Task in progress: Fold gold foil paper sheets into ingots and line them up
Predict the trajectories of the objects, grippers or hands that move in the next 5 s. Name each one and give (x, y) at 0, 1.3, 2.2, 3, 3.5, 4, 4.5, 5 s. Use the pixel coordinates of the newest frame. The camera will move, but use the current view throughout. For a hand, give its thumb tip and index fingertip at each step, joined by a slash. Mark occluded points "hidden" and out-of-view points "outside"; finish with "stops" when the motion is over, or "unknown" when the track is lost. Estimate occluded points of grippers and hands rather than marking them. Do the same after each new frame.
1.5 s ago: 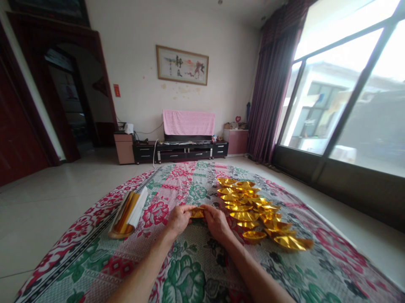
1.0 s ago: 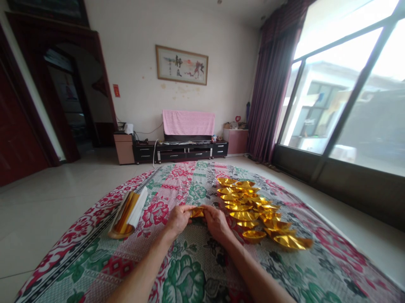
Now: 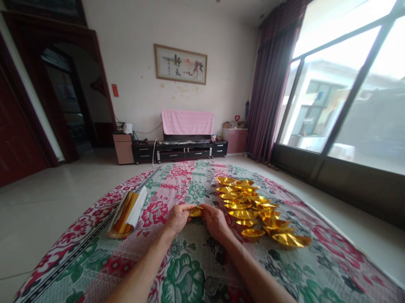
left hand: (190, 211)/(195, 205) (191, 208)/(195, 205) (192, 212)/(197, 204) (192, 213)/(197, 205) (192, 213)/(197, 205) (192, 212)/(197, 205) (194, 211)/(193, 202) (190, 211)/(190, 194)
right hand: (205, 210)/(198, 206) (206, 205)/(199, 204) (204, 208)/(199, 205) (204, 210)/(197, 206) (204, 210)/(197, 206) (204, 209)/(197, 207) (206, 208)/(200, 203) (205, 213)/(203, 199)

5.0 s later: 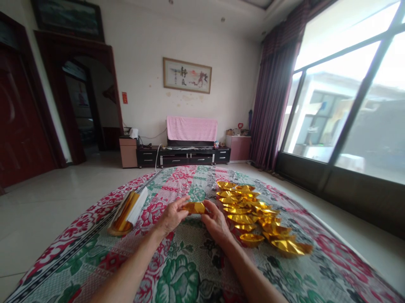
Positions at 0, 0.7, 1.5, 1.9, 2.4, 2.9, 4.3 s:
folded gold foil paper: (195, 208) (195, 210) (194, 210) (193, 210) (193, 210) (194, 210) (198, 200)
left hand: (189, 212)/(190, 196) (190, 213)/(195, 206) (187, 207)/(189, 198) (187, 207)/(190, 203) (187, 206)/(189, 204) (188, 206)/(189, 203) (197, 209)/(193, 203)
right hand: (203, 215)/(202, 202) (203, 214)/(199, 208) (203, 210)/(201, 203) (202, 214)/(197, 209) (201, 214)/(196, 207) (202, 210)/(197, 208) (197, 211)/(196, 214)

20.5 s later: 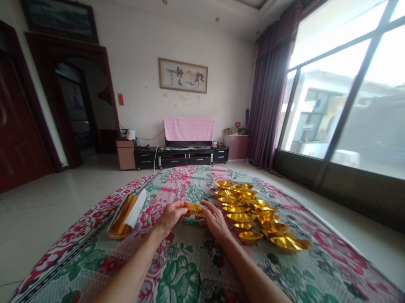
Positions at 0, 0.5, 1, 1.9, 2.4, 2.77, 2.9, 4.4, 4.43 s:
left hand: (189, 209)/(190, 204) (189, 205)/(190, 203) (188, 204)/(189, 212) (190, 208)/(193, 205) (192, 207)/(195, 205) (195, 209)/(198, 209) (196, 210)/(199, 207) (187, 209)/(191, 204) (187, 209)/(191, 204)
right hand: (201, 207)/(199, 202) (205, 201)/(199, 202) (205, 203)/(200, 204) (203, 205)/(200, 203) (205, 204)/(202, 201) (200, 209)/(206, 196) (200, 211)/(207, 195) (202, 205)/(200, 204) (202, 205)/(199, 204)

